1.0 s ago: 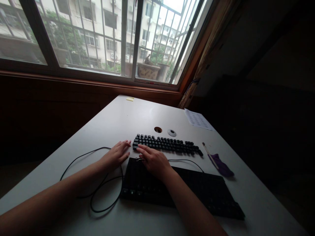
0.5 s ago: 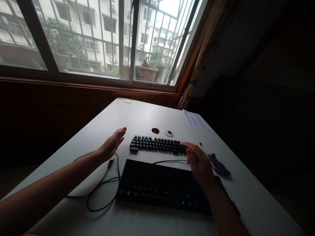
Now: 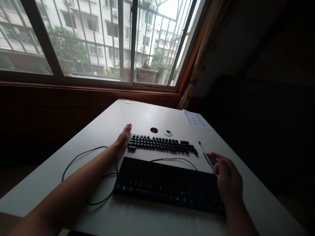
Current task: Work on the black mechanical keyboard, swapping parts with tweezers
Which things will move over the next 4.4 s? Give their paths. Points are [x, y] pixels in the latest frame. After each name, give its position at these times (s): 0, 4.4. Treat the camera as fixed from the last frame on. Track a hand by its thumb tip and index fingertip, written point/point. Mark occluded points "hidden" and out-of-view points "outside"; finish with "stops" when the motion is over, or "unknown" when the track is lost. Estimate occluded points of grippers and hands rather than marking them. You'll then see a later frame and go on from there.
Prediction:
right hand: [220, 160]/[212, 154] [212, 158]/[209, 153]

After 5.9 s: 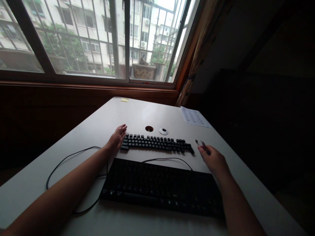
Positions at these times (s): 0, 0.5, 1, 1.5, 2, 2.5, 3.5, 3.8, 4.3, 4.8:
black-handled metal keycap puller tweezers: [206, 149] [218, 150] [232, 152] [212, 151] [132, 172] [120, 174] [139, 162] [150, 157] [149, 158] [158, 156]
small black keycap: hidden hidden hidden hidden hidden hidden [124, 172] [134, 164] [132, 166] [128, 160]
left hand: [121, 126]/[126, 125] [120, 126]/[124, 125] [111, 118]/[114, 115] [107, 174]/[112, 172] [105, 196]/[109, 189] [105, 196]/[109, 189] [118, 180]/[125, 171] [131, 166]/[137, 162] [130, 169]/[135, 162] [127, 163]/[133, 149]

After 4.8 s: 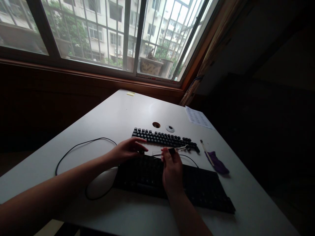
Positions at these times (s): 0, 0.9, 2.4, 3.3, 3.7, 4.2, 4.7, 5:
black-handled metal keycap puller tweezers: [172, 151] [162, 156] [154, 159] [148, 142] [146, 143] [150, 143] [148, 146] [149, 146]
small black keycap: [142, 153] [143, 152] [146, 154] [140, 141] stops
left hand: [142, 156]/[146, 142] [142, 157]/[142, 147] [143, 154]/[144, 153] [128, 129]/[128, 130] [127, 139]/[129, 135] [128, 140]/[130, 136] stops
right hand: [165, 150]/[164, 150] [155, 154]/[153, 151] [148, 158]/[146, 154] [143, 144]/[142, 143] [143, 145]/[142, 143] [148, 144]/[144, 141] [146, 147]/[142, 143] [146, 146]/[142, 141]

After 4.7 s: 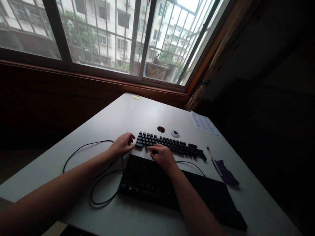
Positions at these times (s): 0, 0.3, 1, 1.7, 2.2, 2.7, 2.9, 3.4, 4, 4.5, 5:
black-handled metal keycap puller tweezers: [153, 151] [154, 151] [153, 152] [151, 151] [151, 151] [151, 151] [154, 149] [169, 140] [154, 168] [148, 176] [158, 168]
left hand: [132, 144]/[135, 140] [133, 145]/[135, 140] [135, 147]/[136, 142] [135, 147]/[137, 142] [134, 146]/[137, 142] [135, 147]/[136, 143] [135, 147]/[136, 143] [134, 147]/[137, 143] [143, 164]/[145, 162] [142, 170]/[149, 164] [142, 169]/[149, 164]
right hand: [151, 152]/[146, 148] [151, 151]/[146, 146] [149, 152]/[145, 147] [149, 153]/[145, 147] [149, 153]/[144, 147] [149, 153]/[144, 146] [150, 150]/[147, 146] [167, 138]/[165, 141] [152, 173]/[152, 174] [144, 185]/[145, 188] [154, 171]/[154, 173]

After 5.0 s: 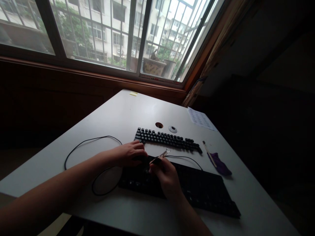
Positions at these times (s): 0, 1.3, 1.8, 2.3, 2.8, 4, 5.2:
black-handled metal keycap puller tweezers: [157, 161] [163, 157] [173, 155] [180, 153] [153, 145] [156, 142] [153, 146]
small black keycap: [147, 170] [149, 166] [147, 160] [142, 144] [143, 143] [148, 144] [147, 144]
left hand: [142, 162]/[148, 157] [147, 171]/[150, 164] [147, 165]/[149, 153] [144, 145]/[139, 141] [142, 146]/[138, 145] [136, 144]/[135, 138] [137, 143]/[140, 142]
right hand: [152, 164]/[152, 166] [158, 159]/[157, 161] [168, 157]/[167, 158] [172, 153]/[171, 153] [144, 146]/[144, 141] [152, 144]/[151, 139] [150, 148]/[146, 143]

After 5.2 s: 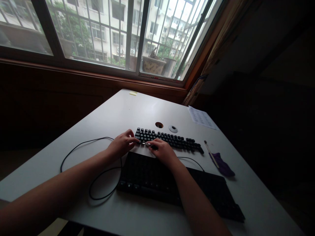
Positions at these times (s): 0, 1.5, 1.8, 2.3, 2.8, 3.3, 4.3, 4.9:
black-handled metal keycap puller tweezers: [153, 146] [161, 141] [166, 140] [173, 133] [160, 161] [153, 175] [167, 165] [168, 164]
left hand: [136, 143]/[139, 142] [137, 143]/[138, 140] [137, 144]/[138, 141] [137, 143]/[138, 139] [142, 161]/[144, 160] [141, 164]/[144, 163] [151, 176]/[153, 171] [150, 177]/[153, 170]
right hand: [150, 148]/[146, 144] [156, 141]/[154, 137] [160, 138]/[157, 135] [172, 131]/[166, 133] [158, 165]/[156, 165] [148, 180]/[148, 184] [161, 166]/[160, 167] [162, 167]/[160, 166]

